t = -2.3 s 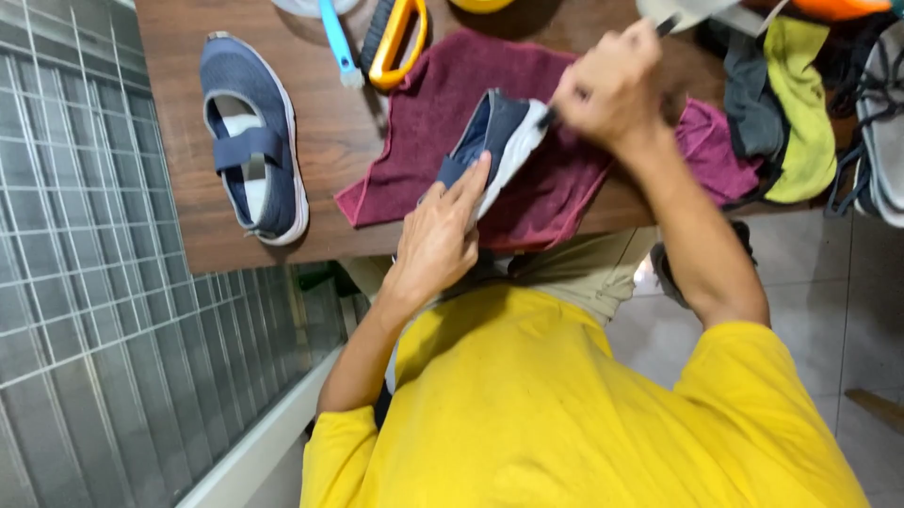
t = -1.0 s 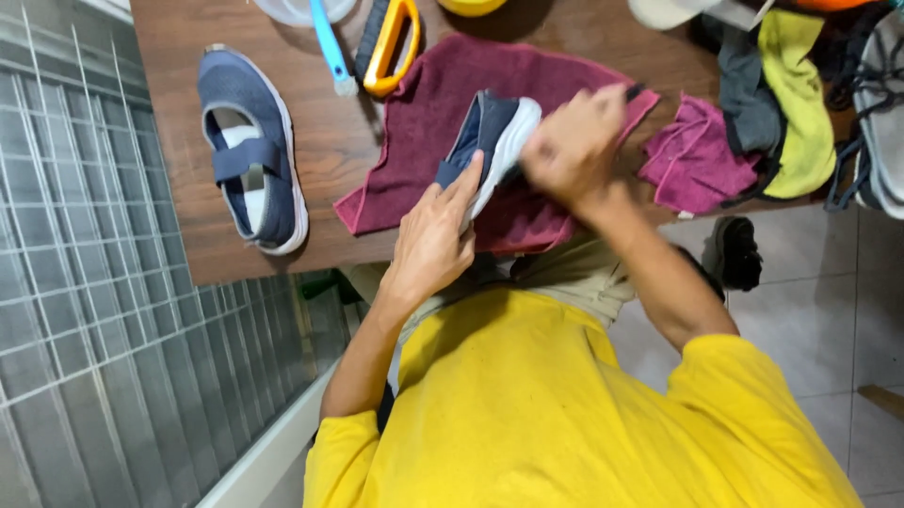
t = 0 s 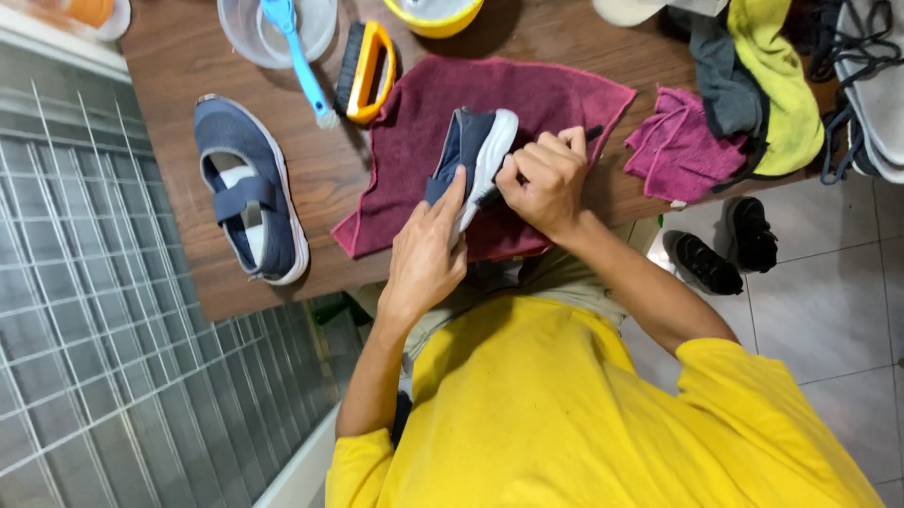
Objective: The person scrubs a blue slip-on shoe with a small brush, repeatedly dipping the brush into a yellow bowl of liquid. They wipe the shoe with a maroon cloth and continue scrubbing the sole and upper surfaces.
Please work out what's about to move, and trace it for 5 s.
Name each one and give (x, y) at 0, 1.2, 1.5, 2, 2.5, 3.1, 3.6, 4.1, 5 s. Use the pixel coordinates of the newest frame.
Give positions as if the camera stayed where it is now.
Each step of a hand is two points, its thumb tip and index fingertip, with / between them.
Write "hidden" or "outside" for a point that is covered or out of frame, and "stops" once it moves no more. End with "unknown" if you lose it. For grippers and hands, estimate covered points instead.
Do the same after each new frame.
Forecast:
small black-handled brush: (540, 167) (554, 108) (536, 135) (532, 140) (534, 139) (551, 119) (564, 116) (558, 137) (572, 87)
right hand: (509, 153)/(521, 180) (524, 108)/(535, 131) (503, 137)/(523, 161) (498, 148)/(513, 164) (506, 144)/(525, 163) (519, 119)/(532, 143) (535, 105)/(550, 135) (532, 129)/(539, 158) (541, 79)/(554, 105)

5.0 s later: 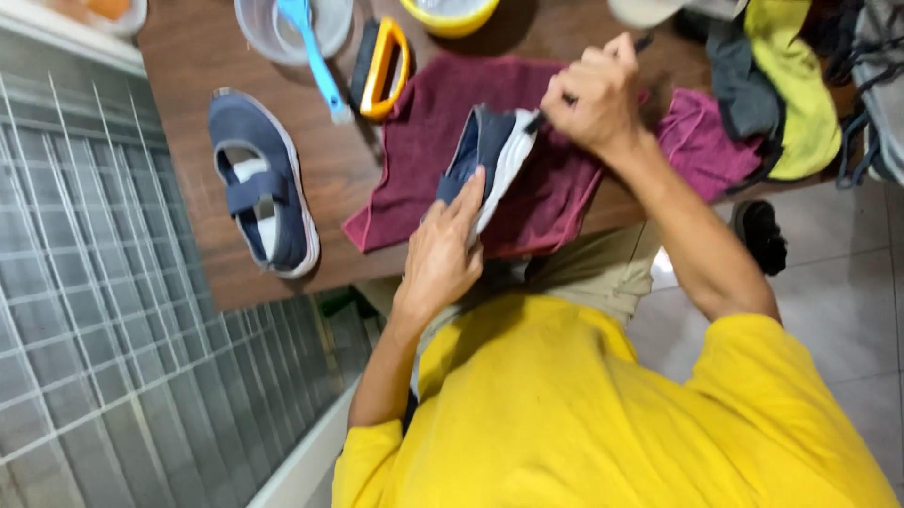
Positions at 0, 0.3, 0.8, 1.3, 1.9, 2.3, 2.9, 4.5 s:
small black-handled brush: (588, 85) (576, 96) (576, 92) (575, 98) (549, 131) (585, 91) (556, 129) (544, 72)
right hand: (556, 76)/(568, 103) (550, 93)/(560, 113) (551, 86)/(560, 108) (546, 94)/(560, 115) (533, 118)/(542, 144) (552, 101)/(567, 128) (541, 111)/(549, 140) (552, 58)/(542, 78)

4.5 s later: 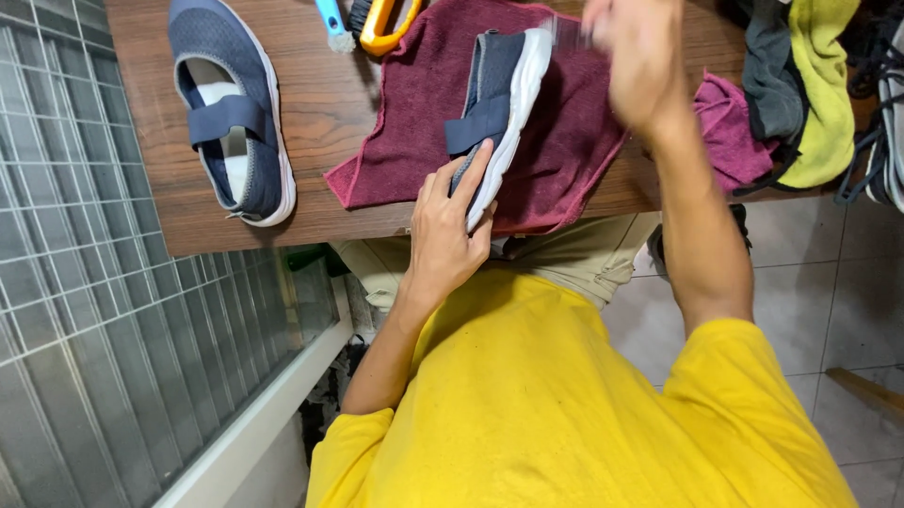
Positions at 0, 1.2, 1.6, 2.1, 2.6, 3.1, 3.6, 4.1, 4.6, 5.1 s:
blue slip-on shoe with white sole: (494, 124) (502, 119) (505, 118) (508, 121) (514, 122) (512, 126) (519, 126) stops
small black-handled brush: (593, 28) (564, 132) (571, 125) (571, 134) (582, 122) (591, 103) (599, 104) (598, 119) (577, 141) (576, 154)
left hand: (486, 207)/(486, 147) (489, 207)/(500, 145) (485, 207)/(498, 145) (487, 207)/(502, 147) (486, 219)/(509, 151) (485, 217)/(510, 153) (489, 216)/(514, 154) (497, 227)/(524, 158) (498, 226)/(523, 158) (505, 218)/(528, 158)
right hand: (608, 12)/(588, 35) (530, 125)/(549, 156) (545, 119)/(561, 149) (536, 117)/(559, 156) (553, 111)/(568, 147) (563, 92)/(577, 130) (563, 92)/(579, 130) (572, 113)/(587, 142) (543, 131)/(570, 169) (530, 150)/(559, 180)

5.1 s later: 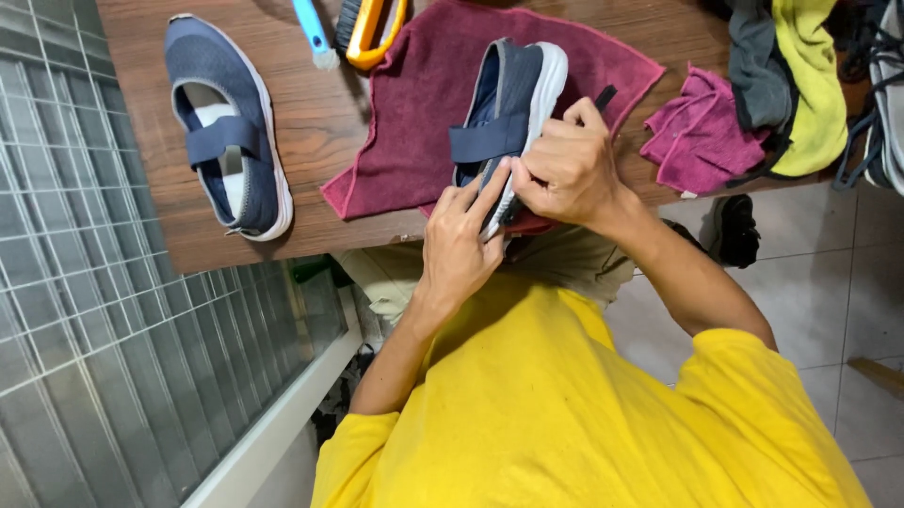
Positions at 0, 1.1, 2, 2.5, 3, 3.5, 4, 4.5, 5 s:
blue slip-on shoe with white sole: (504, 133) (495, 131) (494, 135) (471, 142) (454, 128) (468, 128) stops
small black-handled brush: (557, 155) (582, 124) (586, 117) (578, 99) (571, 79) (562, 59) (566, 149) (536, 140) (523, 134)
left hand: (493, 222)/(509, 162) (478, 217)/(492, 158) (480, 222)/(495, 163) (477, 233)/(456, 177) (471, 216)/(438, 171) (489, 210)/(468, 181) (491, 216)/(482, 187) (487, 221)/(479, 195) (481, 221)/(468, 198)
right hand: (511, 154)/(543, 182) (547, 104)/(561, 143) (533, 108)/(560, 136) unknown

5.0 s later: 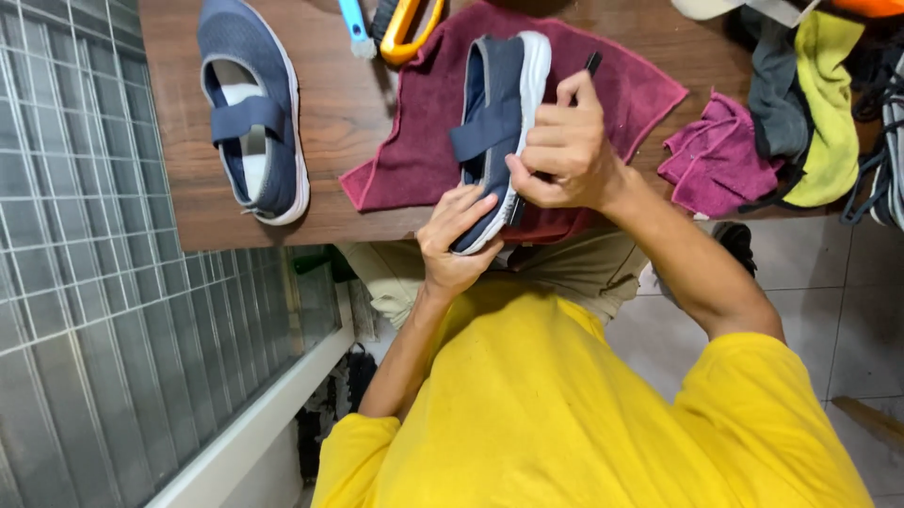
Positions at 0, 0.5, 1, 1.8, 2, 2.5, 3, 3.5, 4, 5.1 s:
blue slip-on shoe with white sole: (500, 135) (498, 139) (497, 140) (498, 137) (496, 137) (502, 140) (505, 132) (509, 129) (508, 129) (534, 120)
small black-handled brush: (554, 138) (553, 136) (577, 109) (588, 90) (586, 84) (590, 99) (601, 117) (600, 141) (591, 153) (652, 135)
left hand: (499, 222)/(492, 198) (496, 227)/(487, 204) (494, 227)/(488, 203) (496, 227)/(487, 201) (492, 226)/(487, 201) (498, 228)/(497, 203) (515, 222)/(505, 190) (518, 219)/(508, 187) (515, 220)/(507, 186) (545, 205)/(552, 163)
right hand: (506, 149)/(545, 171) (514, 149)/(544, 169) (536, 110)/(561, 137) (542, 85)/(570, 119) (545, 76)/(570, 115) (551, 100)/(575, 128) (555, 112)/(580, 147) (554, 136)/(581, 165) (552, 153)/(566, 183) (608, 120)/(631, 162)

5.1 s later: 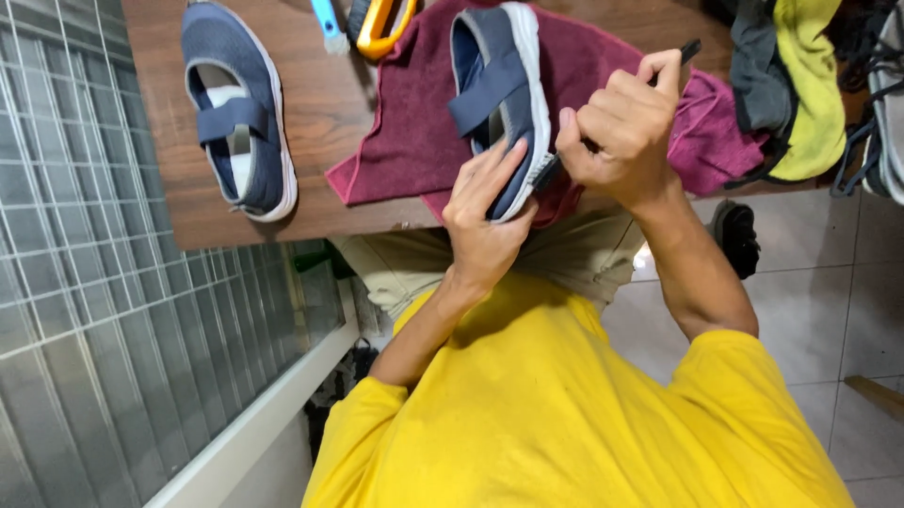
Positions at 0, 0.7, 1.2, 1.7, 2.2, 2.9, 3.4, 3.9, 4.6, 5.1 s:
blue slip-on shoe with white sole: (503, 104) (507, 100) (521, 98) (532, 94) (534, 91) (528, 96) (523, 99) (519, 98) (521, 100) (512, 106)
small black-handled brush: (616, 113) (638, 94) (630, 136) (650, 134) (661, 129) (647, 129) (644, 115) (639, 104) (638, 103) (627, 107)
left hand: (521, 189)/(521, 146) (524, 186)/(528, 139) (512, 203)/(530, 139) (531, 197)/(551, 135) (540, 183)/(553, 129) (532, 194)/(547, 139) (527, 192)/(540, 145) (537, 183)/(539, 149) (534, 183)/(536, 153) (521, 189)/(522, 155)
right hand: (572, 100)/(599, 142) (596, 81)/(620, 127) (578, 128)/(601, 169) (600, 120)/(622, 161) (626, 119)/(640, 164) (598, 125)/(620, 161) (586, 133)/(617, 160) (588, 118)/(608, 153) (585, 112)/(604, 148) (582, 117)/(603, 158)

